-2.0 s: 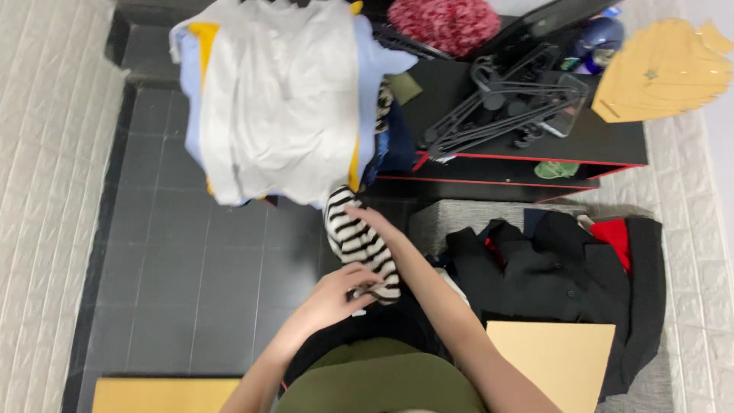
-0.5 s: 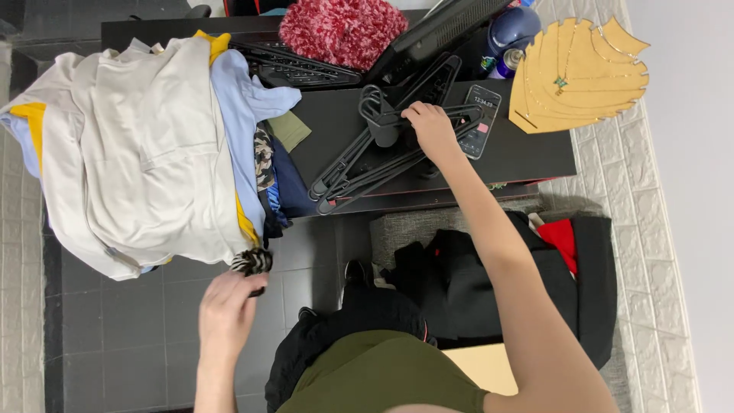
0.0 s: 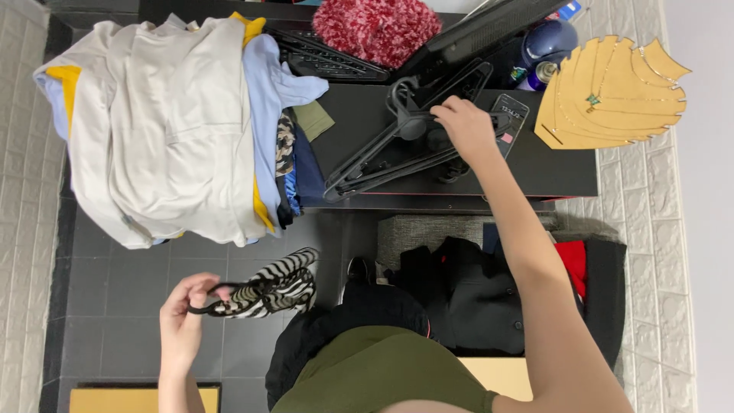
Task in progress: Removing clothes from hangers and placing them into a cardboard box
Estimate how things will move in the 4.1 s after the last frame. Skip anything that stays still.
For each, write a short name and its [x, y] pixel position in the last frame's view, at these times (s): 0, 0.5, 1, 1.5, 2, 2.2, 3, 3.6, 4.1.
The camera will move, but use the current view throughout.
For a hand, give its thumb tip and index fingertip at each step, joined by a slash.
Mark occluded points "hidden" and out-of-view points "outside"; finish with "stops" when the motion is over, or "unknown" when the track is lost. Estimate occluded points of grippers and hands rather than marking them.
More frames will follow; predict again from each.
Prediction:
black and white striped top: [270, 289] [245, 261] [252, 298] [224, 306] [283, 281] [286, 290] [259, 277] [291, 243] [334, 261]
black plastic hanger: [413, 143] [377, 193] [219, 311] [141, 352] [131, 360] [145, 348] [164, 332] [231, 260] [316, 332]
left hand: [203, 289]/[215, 279] [218, 288]/[204, 254] [162, 309]/[171, 300] [83, 348]/[87, 333] [62, 351]/[75, 338] [72, 339]/[80, 329] [105, 320]/[106, 300] [157, 257]/[162, 246] [240, 295]/[247, 283]
right hand: [439, 119]/[435, 112] [416, 162]/[405, 153] [286, 257]/[270, 246] [238, 331]/[249, 313] [369, 285]/[355, 290] [372, 269]/[358, 272] [288, 273]/[284, 261] [348, 238]/[342, 214] [401, 339]/[423, 338]

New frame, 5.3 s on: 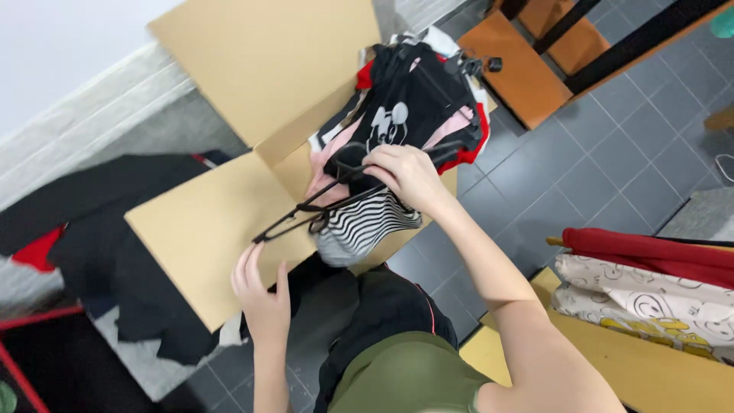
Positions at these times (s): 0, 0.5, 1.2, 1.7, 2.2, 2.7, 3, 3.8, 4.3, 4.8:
black and white striped top: [361, 224] [373, 127] [391, 134] [391, 107] [391, 107] hidden hidden hidden hidden hidden
black plastic hanger: [338, 195] [381, 99] [436, 85] [430, 44] hidden hidden hidden hidden hidden hidden
left hand: [281, 264]/[264, 246] [318, 247]/[324, 243] [315, 257]/[318, 256] [311, 254]/[316, 249] outside outside outside outside outside outside
right hand: [364, 168]/[364, 164] [398, 108]/[397, 109] [455, 83]/[458, 81] [432, 84]/[433, 83] [254, 300]/[249, 302] outside outside outside outside outside

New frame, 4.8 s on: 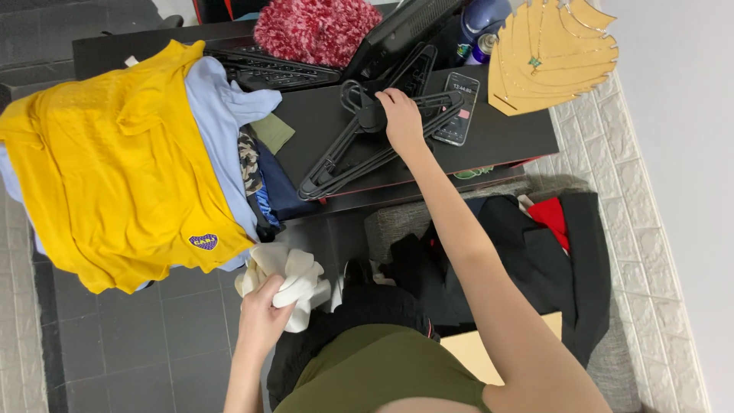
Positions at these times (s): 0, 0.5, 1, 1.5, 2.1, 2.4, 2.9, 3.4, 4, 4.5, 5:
white T-shirt: [287, 281] [320, 287] [310, 282] [306, 292] [300, 325] [252, 355] [273, 362] [267, 360] [198, 380] [198, 388] [232, 396]
black plastic hanger: [378, 134] [377, 135] [378, 150] [308, 231] [357, 347] [270, 373] [344, 361] [392, 321] [374, 336] [311, 337] [269, 371]
left hand: [293, 295]/[282, 301] [298, 300]/[292, 307] [288, 291]/[291, 269] [283, 312]/[292, 287] [198, 337]/[206, 326] [171, 361]/[151, 361] [157, 347]/[165, 342] [110, 384]/[127, 369] [147, 402]/[159, 397] outside/[181, 386] outside/[197, 392]
right hand: [393, 112]/[376, 97] [383, 111]/[378, 104] [395, 160]/[397, 161] [302, 313]/[322, 240] [337, 354]/[346, 342] outside/[264, 395] [338, 389]/[347, 353] [399, 348]/[415, 321] [386, 369]/[386, 342] [314, 338]/[365, 318] [266, 388]/[304, 364]

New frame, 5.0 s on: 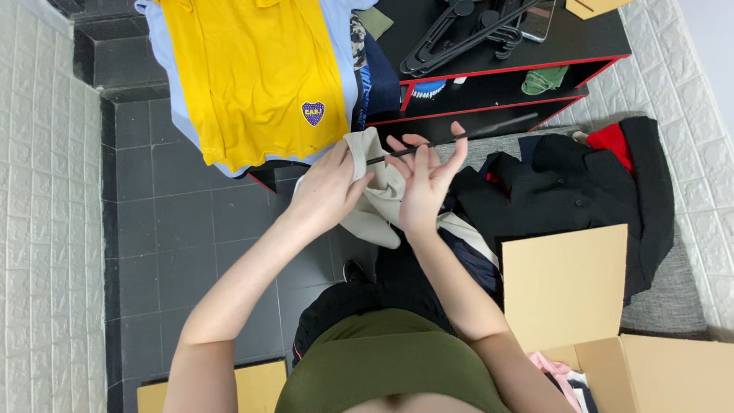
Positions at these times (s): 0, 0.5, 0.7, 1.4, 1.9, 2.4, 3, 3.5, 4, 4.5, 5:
white T-shirt: [369, 195] [348, 197] [346, 187] [341, 208] [341, 200] [362, 183] [364, 176] [439, 169] [670, 321] outside outside
black plastic hanger: [419, 149] [402, 139] [404, 153] [401, 177] [330, 164] [326, 154] [384, 141] [453, 156] [570, 250] outside outside
left hand: [373, 174]/[363, 153] [363, 151]/[356, 143] [350, 152]/[345, 131] [346, 175]/[350, 158] [289, 169]/[300, 154] [282, 156]/[295, 146] [289, 150]/[296, 141] [327, 132]/[335, 120] [479, 190]/[476, 188] [559, 363]/[573, 359] [491, 395]/[496, 398]
right hand: [425, 149]/[459, 129] [406, 175]/[430, 144] [388, 180]/[382, 181] [341, 200]/[343, 185] [440, 163]/[440, 150] [450, 157]/[454, 140] [426, 137]/[423, 132] [505, 156]/[502, 152] [667, 355]/[648, 343] outside outside

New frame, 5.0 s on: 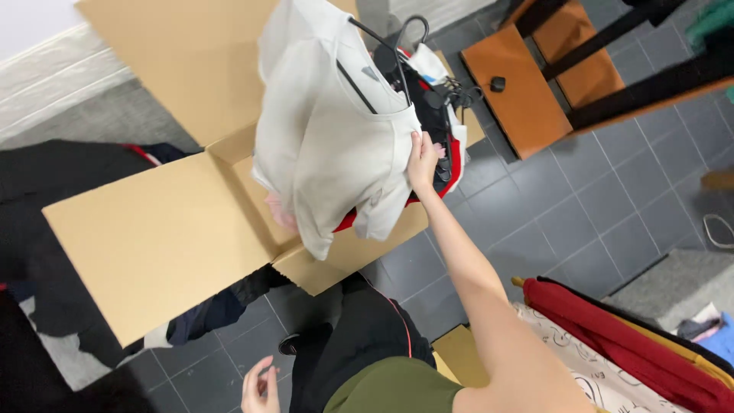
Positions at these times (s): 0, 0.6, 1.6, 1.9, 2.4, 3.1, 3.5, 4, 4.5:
white T-shirt: [333, 138] [375, 139] [302, 238] stops
black plastic hanger: [384, 71] [437, 103] hidden hidden hidden hidden hidden hidden hidden
left hand: [269, 367]/[272, 359] [287, 354]/[289, 345] outside outside outside outside outside outside outside
right hand: [418, 133]/[418, 150] [453, 155]/[461, 152] [172, 376]/[172, 374] outside outside outside outside outside outside

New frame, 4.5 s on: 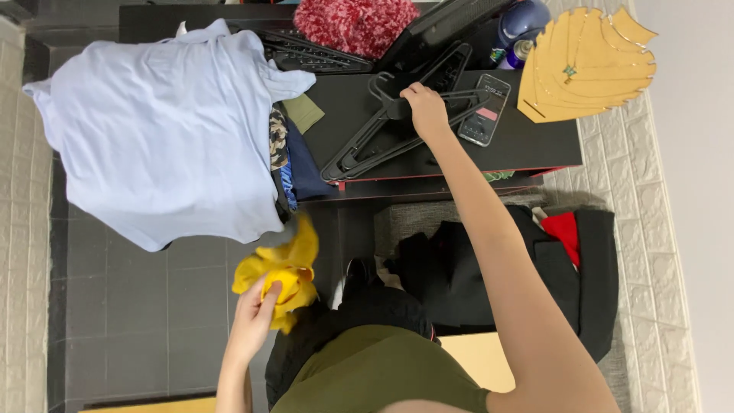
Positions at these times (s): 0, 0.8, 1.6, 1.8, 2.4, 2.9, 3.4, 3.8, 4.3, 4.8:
yellow jersey with blue crest: [281, 279] [255, 257] [232, 295] [230, 301] [226, 299] [221, 304] [288, 376] outside outside outside
black plastic hanger: [401, 124] [385, 170] [268, 248] [246, 255] [237, 272] [214, 292] [308, 381] outside outside outside
left hand: [277, 284]/[290, 285] [205, 283]/[221, 264] [239, 279]/[243, 259] [215, 272]/[217, 267] [192, 308]/[185, 307] [183, 310]/[180, 300] [239, 352]/[250, 337] [356, 377]/[362, 375] outside outside
right hand: [421, 108]/[401, 96] [411, 165]/[395, 168] [266, 253]/[264, 241] [297, 264]/[303, 261] [305, 234]/[299, 221] [341, 289]/[354, 278] outside outside outside outside

